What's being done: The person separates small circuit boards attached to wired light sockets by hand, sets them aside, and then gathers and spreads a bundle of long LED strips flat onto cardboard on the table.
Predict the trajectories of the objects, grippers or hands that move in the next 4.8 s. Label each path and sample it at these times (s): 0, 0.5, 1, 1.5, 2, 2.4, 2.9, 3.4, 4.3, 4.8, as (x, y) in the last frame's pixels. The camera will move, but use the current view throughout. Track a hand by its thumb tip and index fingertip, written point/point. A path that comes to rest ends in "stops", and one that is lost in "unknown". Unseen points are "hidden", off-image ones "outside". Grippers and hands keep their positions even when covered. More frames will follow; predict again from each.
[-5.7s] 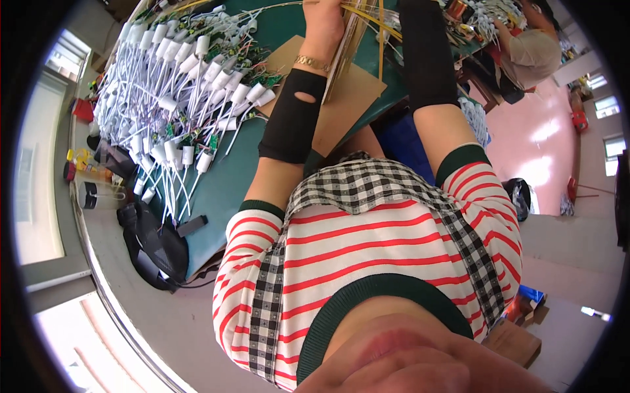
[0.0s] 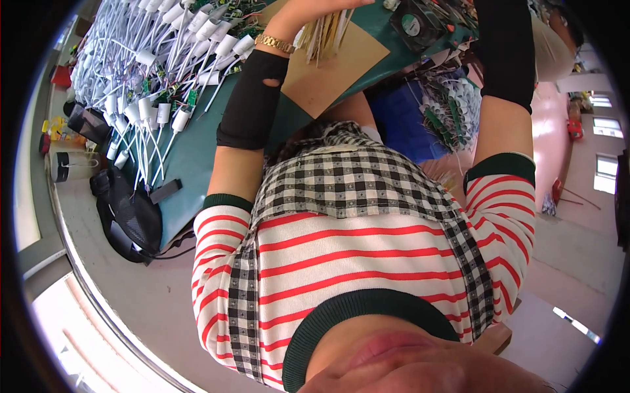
bundle of long yellow and white LED strips: (325, 29) (332, 22) outside outside outside hidden hidden outside outside outside
left hand: (373, 1)/outside (361, 21)/outside (358, 14)/outside (352, 13)/outside outside outside outside outside (365, 18)/(360, 14) (354, 10)/(356, 12)

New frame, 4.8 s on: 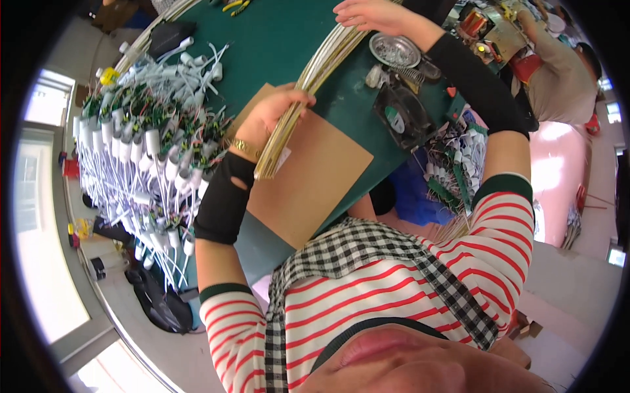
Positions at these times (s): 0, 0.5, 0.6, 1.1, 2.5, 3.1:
bundle of long yellow and white LED strips: (327, 57) (297, 122) (296, 130) (324, 117) (310, 148) (310, 148)
left hand: (304, 98)/(307, 95) (253, 118)/(251, 113) (262, 139)/(251, 129) (323, 152)/(300, 138) (339, 233)/(346, 220) (336, 232)/(341, 220)
right hand: (334, 14)/(329, 15) (346, 215)/(318, 179) (330, 198)/(316, 157) (329, 171)/(331, 132) (349, 196)/(339, 162) (367, 181)/(374, 150)

